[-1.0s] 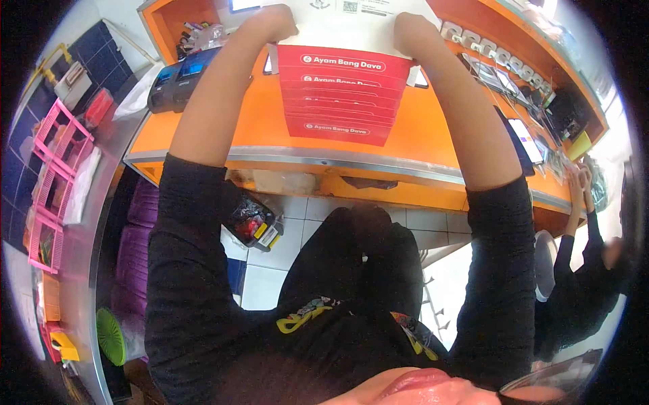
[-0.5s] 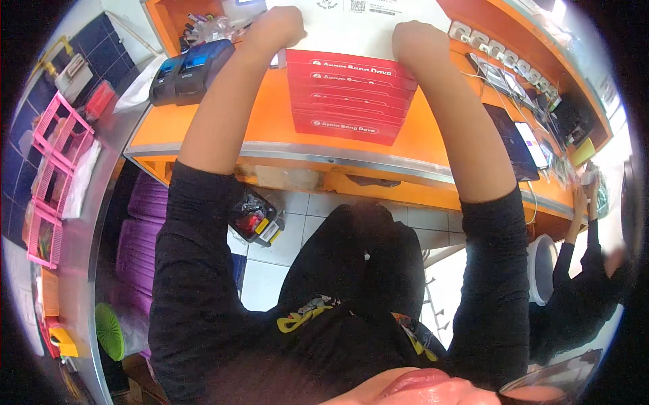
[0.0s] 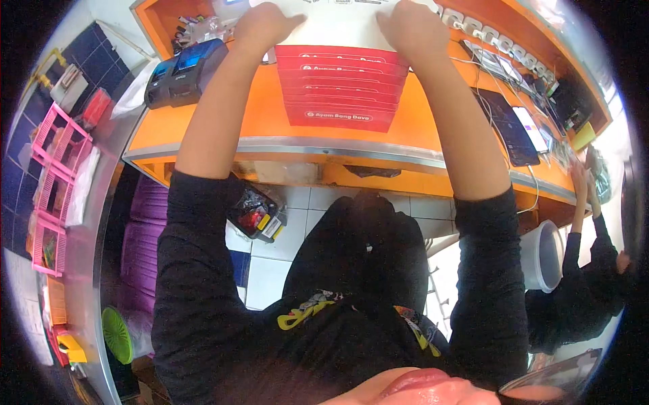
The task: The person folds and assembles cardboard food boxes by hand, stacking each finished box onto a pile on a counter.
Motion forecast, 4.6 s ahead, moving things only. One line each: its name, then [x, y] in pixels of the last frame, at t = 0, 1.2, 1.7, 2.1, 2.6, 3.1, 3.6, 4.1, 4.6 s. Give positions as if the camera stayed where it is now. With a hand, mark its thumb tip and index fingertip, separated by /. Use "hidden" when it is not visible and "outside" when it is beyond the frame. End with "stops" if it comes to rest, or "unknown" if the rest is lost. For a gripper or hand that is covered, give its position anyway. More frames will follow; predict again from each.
red and white cardboard box blank: hidden hidden [473, 279] [471, 285] [472, 270] [396, 251] [390, 257] [397, 253] [412, 250]
left hand: [287, 24]/[274, 25] [294, 50]/[293, 27] [348, 283]/[352, 281] [363, 272]/[364, 273] [363, 271]/[364, 270] [367, 280]/[376, 271] [382, 289]/[390, 287] [393, 272]/[393, 273] [396, 267]/[401, 263]
right hand: [390, 18]/[398, 21] [346, 52]/[352, 51] [460, 236]/[475, 247] [440, 253]/[451, 262] [500, 276]/[499, 280] [442, 271]/[438, 271] [391, 281]/[397, 267] [415, 272]/[421, 263] [420, 264]/[429, 257]

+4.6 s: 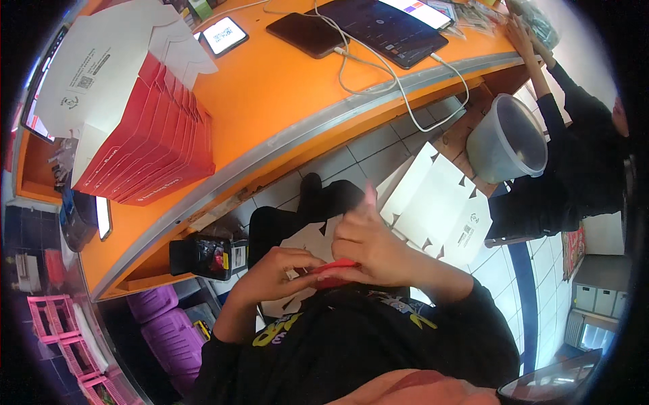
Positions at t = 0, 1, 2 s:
red and white cardboard box blank: [322, 253] [301, 225] [354, 206]
left hand: [319, 276]/[323, 268] [294, 224]/[295, 209] [344, 263]/[362, 260]
right hand: [333, 270]/[342, 256] [318, 243]/[313, 220] [423, 60]/[419, 48]

